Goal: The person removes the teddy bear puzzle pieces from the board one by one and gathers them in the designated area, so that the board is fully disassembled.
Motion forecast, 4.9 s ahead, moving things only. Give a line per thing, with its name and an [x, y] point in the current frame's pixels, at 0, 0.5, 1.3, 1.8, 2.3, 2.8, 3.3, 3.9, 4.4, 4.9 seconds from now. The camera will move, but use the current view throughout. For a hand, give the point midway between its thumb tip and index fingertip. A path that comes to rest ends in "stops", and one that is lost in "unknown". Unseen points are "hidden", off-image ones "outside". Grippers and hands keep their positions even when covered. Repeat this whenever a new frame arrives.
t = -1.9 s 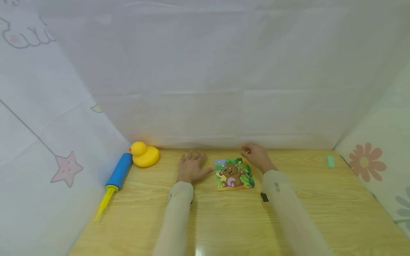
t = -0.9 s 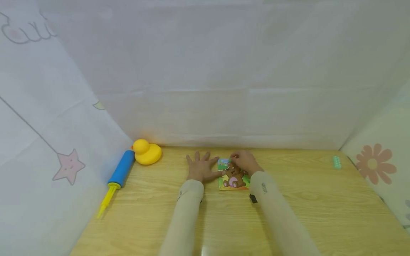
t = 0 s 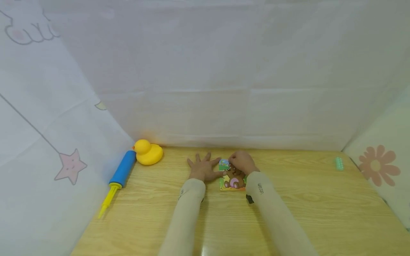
blue and green corner puzzle piece: [225, 164] [225, 164] [225, 164] [224, 164] [224, 164] [225, 164] [225, 163] [231, 163] [249, 161] [265, 163]
right hand: [224, 160] [223, 162] [221, 161] [224, 161] [223, 161] [221, 159] [221, 160] [228, 157] [246, 155] [263, 157]

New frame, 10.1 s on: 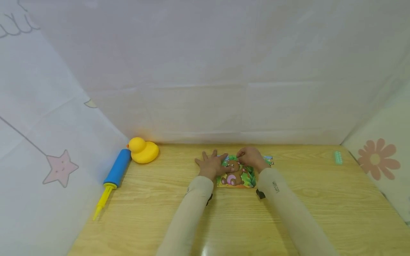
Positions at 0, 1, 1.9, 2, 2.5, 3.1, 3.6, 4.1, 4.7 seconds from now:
brown and green edge puzzle piece: [233, 160] [234, 160] [234, 160] [234, 160] [235, 158] [254, 154] [280, 156] [286, 160] [286, 160]
right hand: [232, 158] [233, 156] [232, 156] [232, 156] [235, 154] [254, 150] [280, 151] [286, 156] [287, 153]

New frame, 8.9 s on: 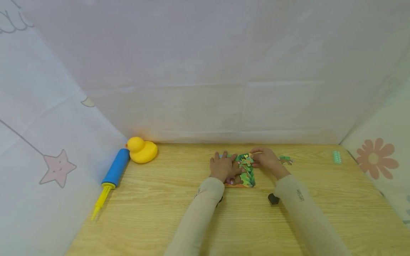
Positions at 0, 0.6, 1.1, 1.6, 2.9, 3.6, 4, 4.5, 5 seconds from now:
green and orange corner puzzle piece: [247, 159] [267, 155] [286, 155] [301, 159] stops
right hand: [246, 155] [266, 151] [287, 152] [302, 156] [307, 154] [289, 150] [262, 149] [230, 154] [223, 162]

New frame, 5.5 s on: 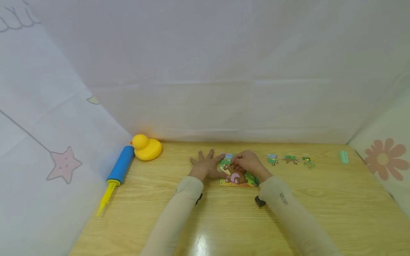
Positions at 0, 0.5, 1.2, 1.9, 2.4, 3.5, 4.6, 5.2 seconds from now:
bear paw edge puzzle piece: [227, 169] [227, 169] [227, 168] [227, 168] [227, 167] [260, 163] [276, 169] [276, 169]
right hand: [227, 162] [227, 165] [227, 163] [227, 163] [228, 162] [260, 158] [277, 164] [277, 162]

